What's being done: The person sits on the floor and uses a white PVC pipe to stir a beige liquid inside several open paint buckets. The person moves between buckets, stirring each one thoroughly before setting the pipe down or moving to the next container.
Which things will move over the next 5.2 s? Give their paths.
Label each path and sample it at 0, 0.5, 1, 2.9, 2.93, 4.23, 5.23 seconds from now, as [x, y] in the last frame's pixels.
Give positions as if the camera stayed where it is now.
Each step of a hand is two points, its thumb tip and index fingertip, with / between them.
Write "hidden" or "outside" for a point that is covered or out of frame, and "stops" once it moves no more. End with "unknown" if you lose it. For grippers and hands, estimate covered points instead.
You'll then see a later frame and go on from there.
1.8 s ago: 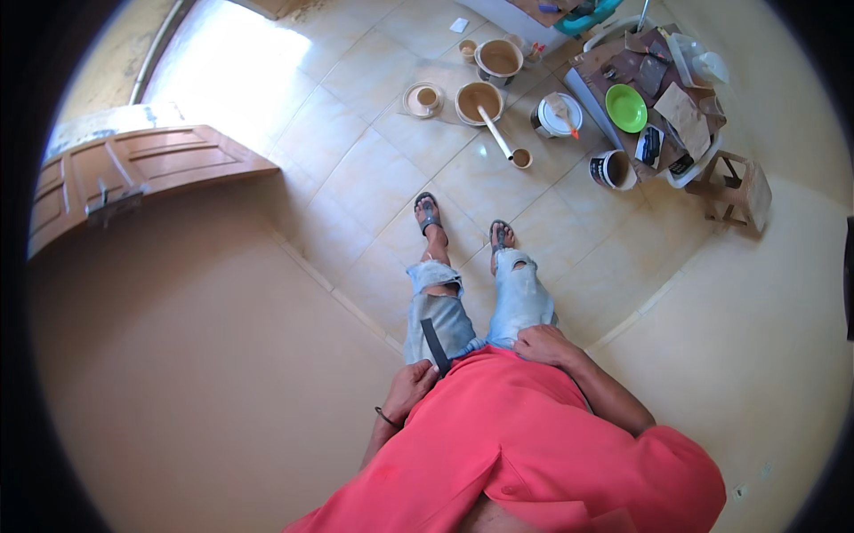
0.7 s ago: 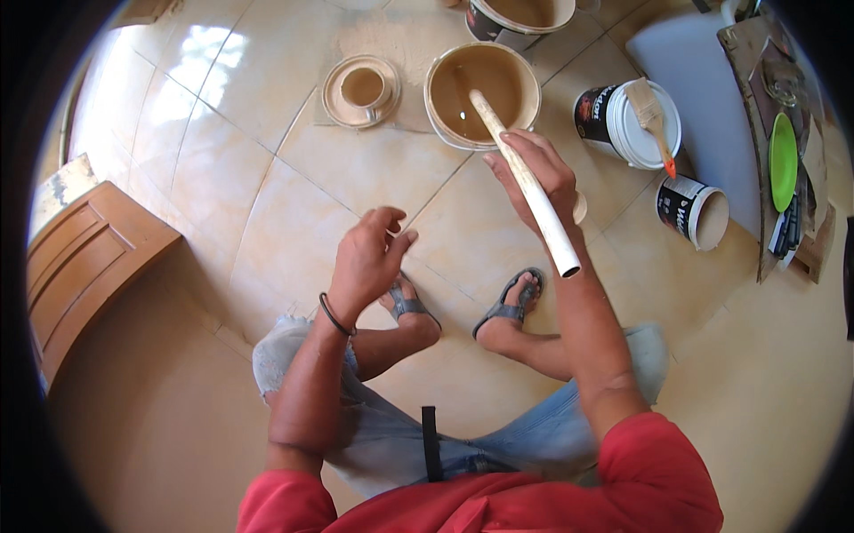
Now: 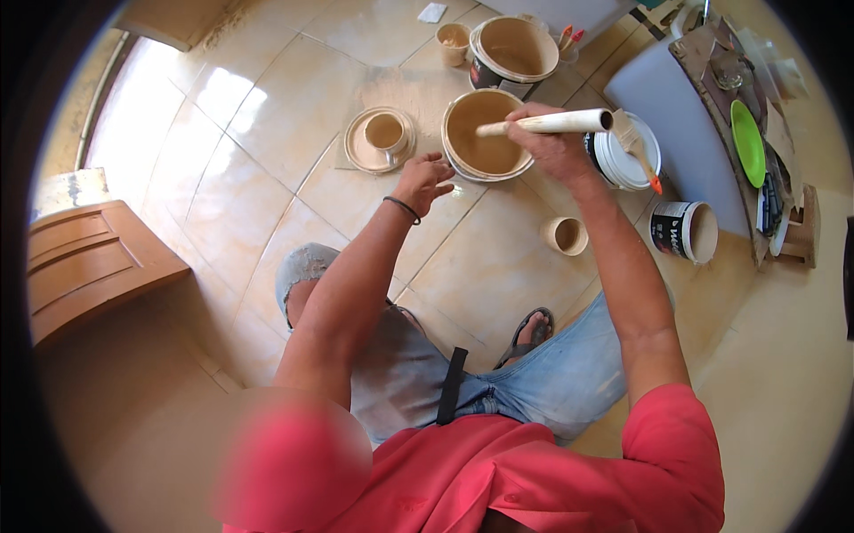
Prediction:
white PVC pipe: [544, 124] [550, 134] [554, 137] [587, 125] [590, 126] [569, 119] [574, 113]
paint-stained bucket of beige paint: [488, 135] [489, 136] [490, 136] [511, 149] [509, 150] [490, 134] [483, 125]
left hand: [449, 168]/[445, 157] [446, 157]/[449, 146] [440, 143]/[441, 138] [467, 142]/[468, 134] [467, 143]/[468, 135] [443, 128]/[445, 121] [394, 115]/[390, 121]
right hand: [509, 128]/[511, 128] [518, 136]/[519, 129] [517, 140]/[520, 136] [541, 126]/[539, 126] [543, 127]/[541, 126] [522, 123]/[523, 123] [544, 123]/[543, 123]

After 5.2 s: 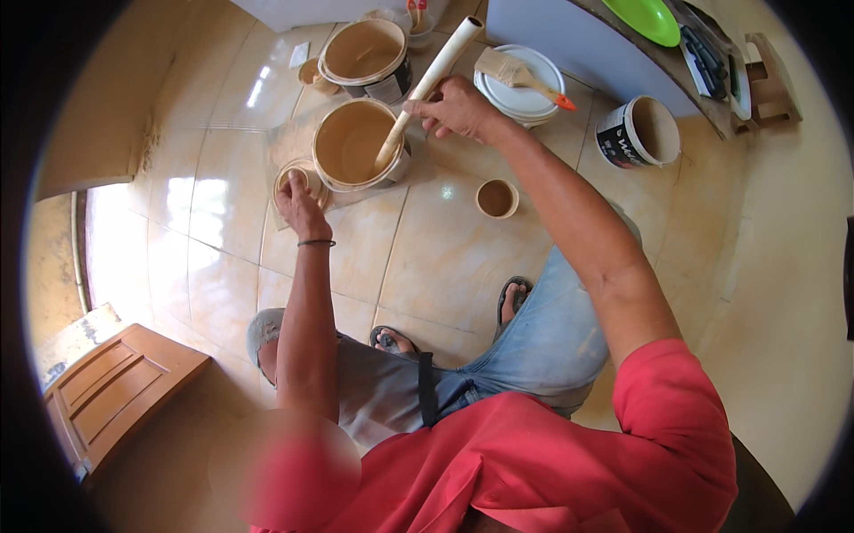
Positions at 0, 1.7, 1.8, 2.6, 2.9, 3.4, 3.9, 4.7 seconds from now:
white PVC pipe: [423, 88] [364, 210] stops
paintbrush with orange-tipped handle: [523, 79] [549, 74] [555, 75] [531, 175] [522, 187] [518, 188] [514, 125] [527, 69]
left hand: [293, 172]/[297, 176] [526, 260]/[516, 245] [527, 276]/[520, 255] [518, 301]/[522, 271] [521, 293]/[524, 275] [523, 290]/[519, 273] [514, 290]/[519, 274] [515, 294]/[516, 271]
right hand: [405, 112]/[411, 111] [564, 98]/[566, 88] [574, 101]/[575, 91] [561, 184]/[559, 173] [549, 192]/[546, 182] [545, 192]/[542, 182] [549, 142]/[545, 129] [549, 85]/[549, 67]

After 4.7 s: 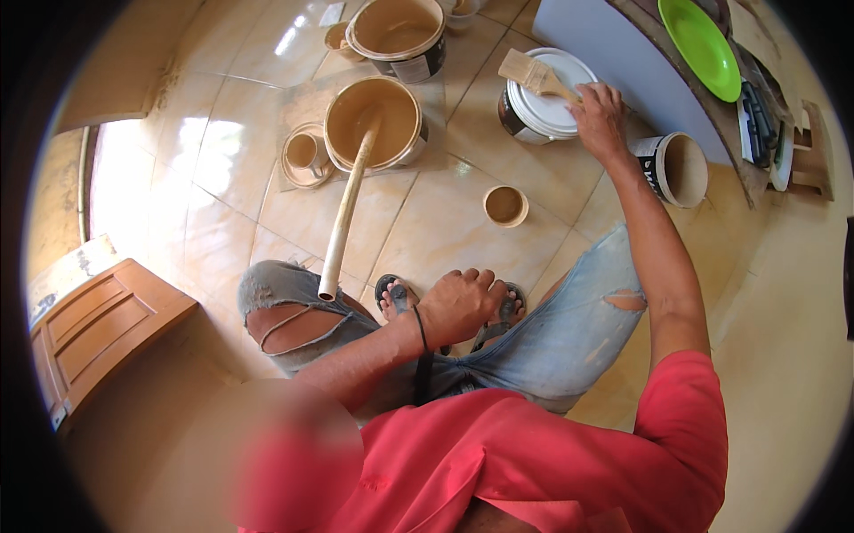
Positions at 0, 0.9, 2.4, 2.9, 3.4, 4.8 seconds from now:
white PVC pipe: [346, 208] [375, 155] [475, 124] [478, 144] [484, 153] [482, 142]
paint-stained bucket of beige paint: [375, 124] [375, 124] [413, 126] stops
paintbrush with orange-tipped handle: [551, 84] [530, 88] stops
left hand: [486, 315]/[491, 293] [324, 139]/[337, 146] [367, 108]/[371, 116] [369, 104]/[374, 112] [371, 105]/[376, 112] [374, 99]/[377, 110]
right hand: [572, 102]/[577, 83] [369, 150]/[371, 143] [427, 129]/[432, 123] [431, 147]/[438, 141] [438, 145]/[444, 142] [436, 134]/[434, 137]

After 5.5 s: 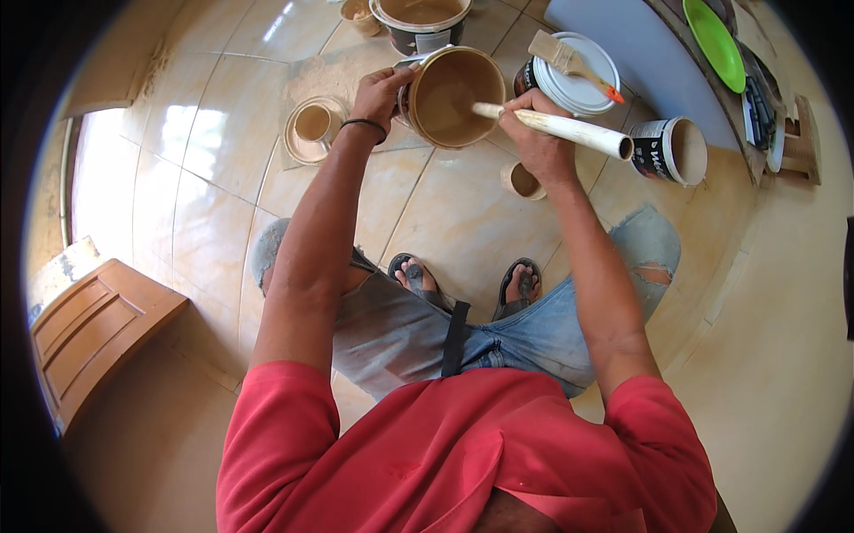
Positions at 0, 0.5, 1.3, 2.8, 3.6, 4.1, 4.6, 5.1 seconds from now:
white PVC pipe: [552, 125] [562, 115] [553, 129] [564, 107] [551, 126] [451, 38] [334, 25] [311, 56]
paint-stained bucket of beige paint: [455, 97] [456, 101] [455, 98] [457, 96] [456, 96] [400, 77] stops
left hand: [414, 68]/[415, 78] [419, 68]/[419, 82] [417, 66]/[416, 79] [421, 63]/[418, 76] [417, 65]/[416, 77] [344, 60]/[348, 70] outside [298, 18]/[273, 33]
right hand: [504, 112]/[511, 110] [514, 99]/[521, 97] [505, 119]/[508, 117] [510, 96]/[516, 92] [501, 115]/[505, 114] [410, 63]/[432, 63] [440, 76]/[448, 57] [590, 89]/[596, 79]

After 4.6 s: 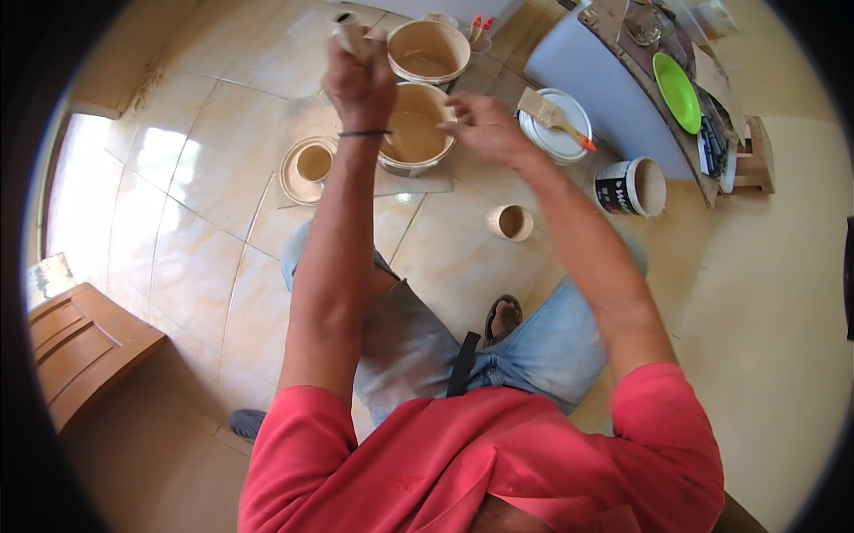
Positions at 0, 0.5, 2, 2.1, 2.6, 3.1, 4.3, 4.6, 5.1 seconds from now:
white PVC pipe: [367, 69] [332, 95] [341, 93] stops
paintbrush with orange-tipped handle: [556, 120] [553, 121] [640, 189] [640, 192] [636, 157] [593, 16] [620, 57] stops
white bucket lid: [555, 125] [555, 125] [555, 125] [555, 125] [555, 125] [555, 125] [531, 123] [542, 120] [582, 210]
left hand: [392, 34]/[372, 34] [328, 55]/[300, 65] [240, 52]/[237, 72] [244, 56]/[230, 78] [288, 85]/[285, 92] [353, 85]/[354, 93] [503, 132]/[487, 121] [510, 129]/[504, 117] [544, 201]/[536, 186]
right hand: [449, 128]/[454, 111] [567, 139]/[571, 130] [649, 207]/[653, 200] [648, 209]/[652, 202] [656, 178]/[662, 165] [626, 46]/[628, 38] [553, 115]/[562, 107] [571, 108]/[581, 104] [616, 220]/[620, 211]

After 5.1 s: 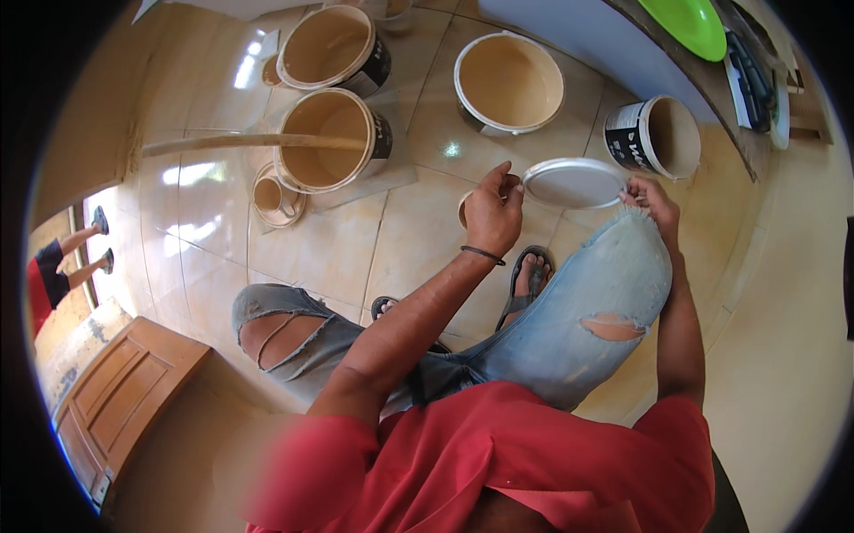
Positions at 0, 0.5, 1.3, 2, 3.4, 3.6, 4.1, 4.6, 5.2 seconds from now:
white PVC pipe: [254, 140] [254, 140] [249, 142] [250, 128] [267, 91] [272, 83] [264, 78] [409, 97] [461, 138]
white bucket lid: [578, 183] [587, 201] stops
white paint bucket with black label: [508, 85] [508, 85] [496, 86] [498, 86] [499, 85] [498, 86] [483, 115] [477, 135] [467, 147]
left hand: [516, 184]/[506, 164] [449, 158]/[445, 156] [446, 109]/[453, 106] [522, 134]/[509, 131] [521, 131]/[505, 133] [514, 138]/[497, 136] [440, 146]/[435, 145] [435, 169]/[425, 162] [455, 206]/[448, 188]
right hand: [623, 193]/[629, 182] [618, 230]/[624, 225] [271, 148]/[274, 126] [297, 136]/[301, 128] [315, 124]/[321, 109] [326, 115]/[326, 107] [311, 131]/[321, 114] [349, 133]/[365, 126] [409, 119]/[421, 118]

